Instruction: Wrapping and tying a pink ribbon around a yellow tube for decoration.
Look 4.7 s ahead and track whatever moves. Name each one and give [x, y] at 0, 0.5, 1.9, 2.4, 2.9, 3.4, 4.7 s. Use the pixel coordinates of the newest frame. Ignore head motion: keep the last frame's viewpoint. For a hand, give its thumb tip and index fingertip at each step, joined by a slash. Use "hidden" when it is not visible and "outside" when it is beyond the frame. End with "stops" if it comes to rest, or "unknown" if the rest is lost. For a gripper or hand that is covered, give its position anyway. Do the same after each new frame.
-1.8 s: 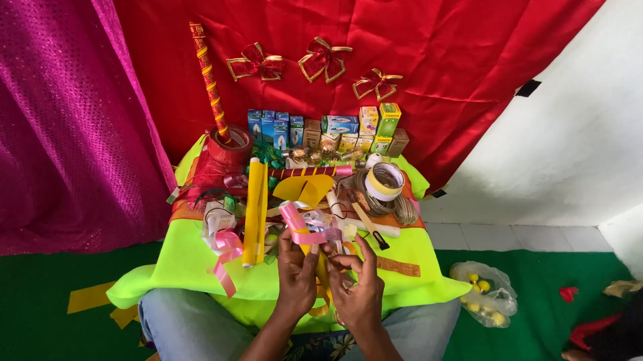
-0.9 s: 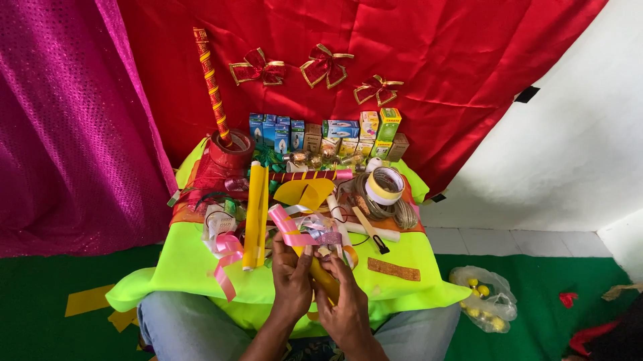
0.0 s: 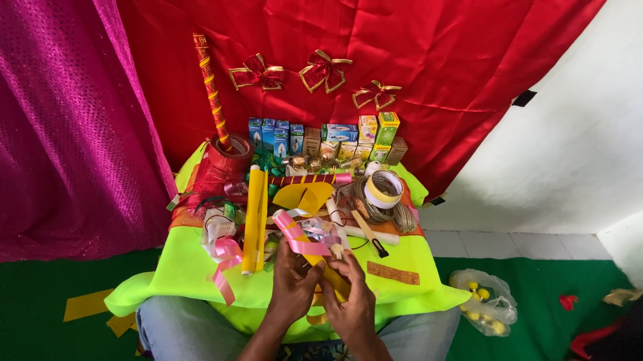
yellow tube: [313, 257] [314, 259] [313, 267] [316, 266] [311, 259] [310, 257] [321, 272]
pink satin ribbon: [303, 244] [304, 247] [301, 259] [305, 263] [300, 252] [302, 256] [311, 262]
left hand: [325, 261]/[311, 240] [326, 264]/[309, 244] [325, 267]/[322, 259] [329, 272]/[327, 257] [324, 259]/[316, 254] [321, 262]/[308, 250] [330, 273]/[326, 244]
right hand: [324, 281]/[348, 252] [338, 273]/[349, 251] [338, 270]/[335, 270] [340, 272]/[340, 269] [326, 280]/[323, 259] [325, 281]/[325, 259] [324, 270]/[327, 261]

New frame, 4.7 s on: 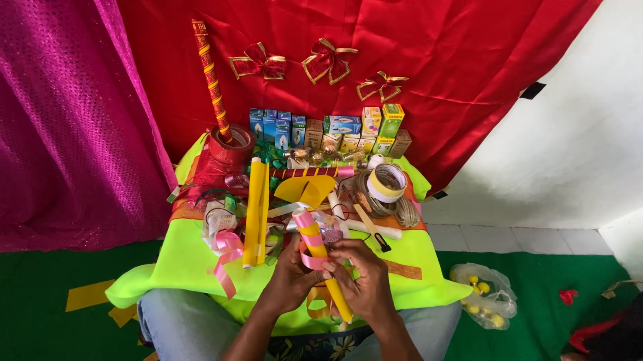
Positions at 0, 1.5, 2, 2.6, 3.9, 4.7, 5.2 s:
yellow tube: [323, 267] [323, 265] [329, 268] [322, 274] [325, 280] [317, 276] [319, 280]
pink satin ribbon: [313, 257] [320, 250] [329, 249] [329, 252] [336, 261] [327, 257] [324, 253]
left hand: [332, 269]/[329, 239] [332, 269]/[324, 236] [331, 264]/[330, 242] [323, 254]/[332, 250] [335, 266]/[341, 267] [326, 259]/[330, 259] [324, 260]/[326, 260]
right hand: [327, 265]/[330, 256] [325, 270]/[321, 255] [336, 259]/[331, 258] [338, 257]/[339, 257] [336, 249]/[334, 250] [332, 262]/[335, 252] [329, 262]/[331, 267]

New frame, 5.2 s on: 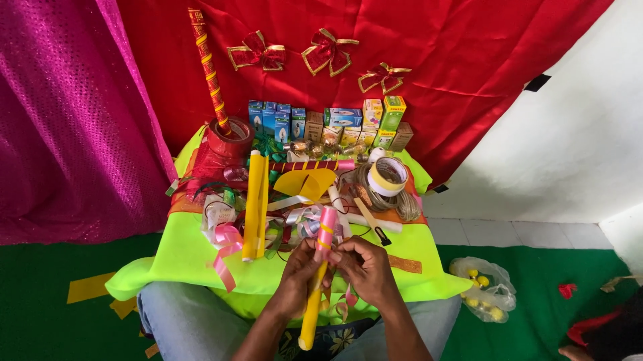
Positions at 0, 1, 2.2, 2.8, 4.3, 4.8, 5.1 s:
yellow tube: [318, 275] [329, 270] [333, 262] [332, 260] [328, 256] stops
pink satin ribbon: [323, 248] [337, 247] [341, 242] [338, 241] [334, 238] stops
left hand: [324, 255]/[325, 254] [330, 258]/[328, 262] [328, 259]/[336, 250] [333, 257]/[342, 248] [330, 254]/[333, 244] stops
right hand: [329, 256]/[331, 262] [338, 256]/[330, 248] [338, 253]/[337, 247] [340, 251]/[337, 245] [335, 253]/[338, 238] [333, 254]/[332, 244] [335, 253]/[334, 243]

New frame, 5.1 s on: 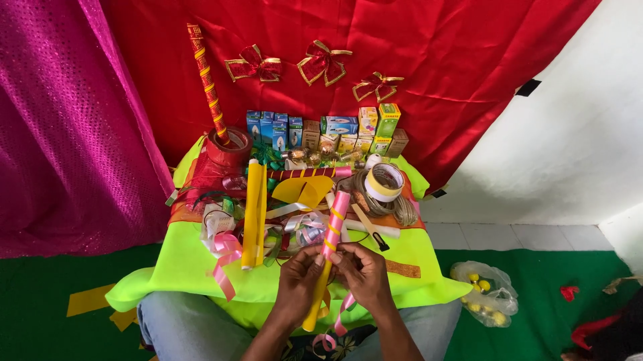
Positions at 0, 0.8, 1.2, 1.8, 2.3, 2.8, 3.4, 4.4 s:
yellow tube: [327, 261] [325, 258] [328, 258] [329, 254] [330, 254] [321, 248] [328, 249] [327, 251]
left hand: [325, 258]/[332, 249] [326, 260]/[330, 249] [338, 272]/[333, 252] [329, 265]/[334, 246] [338, 272]/[334, 247] [323, 260]/[324, 241] [322, 261]/[330, 250] [328, 266]/[335, 251]
right hand: [332, 259]/[331, 249] [333, 260]/[330, 250] [333, 262]/[332, 254] [334, 260]/[333, 249] [331, 260]/[330, 250] [333, 262]/[332, 255] [333, 260]/[335, 261] [334, 262]/[335, 264]

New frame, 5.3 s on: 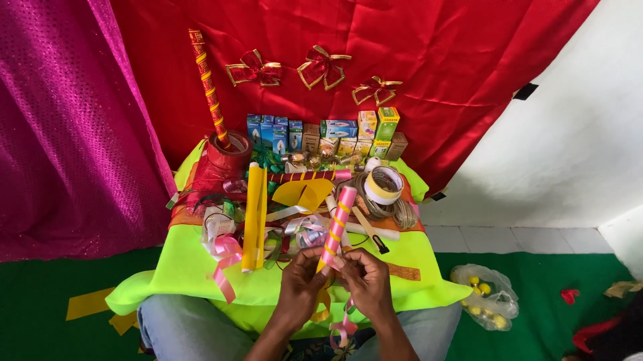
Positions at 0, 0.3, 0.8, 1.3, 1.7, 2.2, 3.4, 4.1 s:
yellow tube: [330, 251] [329, 251] [328, 253] [327, 251] [323, 252] [322, 250] [299, 239] [294, 240]
pink satin ribbon: [333, 241] [332, 242] [330, 242] [328, 240] [325, 240] [323, 237] [291, 230] [285, 235]
left hand: [333, 268]/[330, 253] [329, 268]/[330, 251] [329, 268]/[334, 256] [319, 263]/[325, 256] [325, 265]/[326, 260] [319, 258]/[328, 250] [314, 252]/[316, 241] [312, 253]/[313, 243]
right hand: [334, 265]/[336, 263] [334, 264]/[336, 265] [329, 265]/[330, 264] [328, 266]/[331, 265] [326, 268]/[330, 267] [325, 269]/[331, 267] [328, 277]/[323, 262] [335, 277]/[336, 257]

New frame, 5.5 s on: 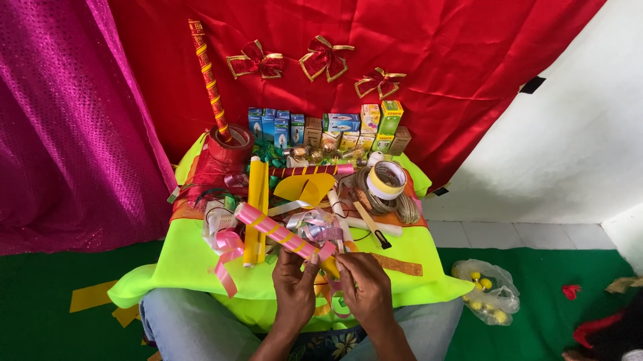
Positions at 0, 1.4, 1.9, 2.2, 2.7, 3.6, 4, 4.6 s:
yellow tube: [294, 243] [291, 244] [299, 246] [302, 246] [304, 252] [299, 240] [296, 236] [293, 235]
pink satin ribbon: [288, 239] [286, 241] [291, 236] [296, 236] [298, 242] [289, 236] [302, 237] [318, 240]
left hand: [318, 257]/[313, 247] [312, 253]/[310, 246] [314, 257]/[313, 249] [311, 258]/[310, 238] [315, 260]/[319, 254] [315, 246]/[316, 235] [318, 243]/[314, 231] [313, 241]/[324, 239]
right hand: [340, 266]/[337, 254] [328, 269]/[327, 256] [341, 260]/[335, 245] [336, 267]/[325, 251] [344, 265]/[341, 255] [332, 262]/[335, 244] [333, 259]/[327, 263] [371, 237]/[360, 238]

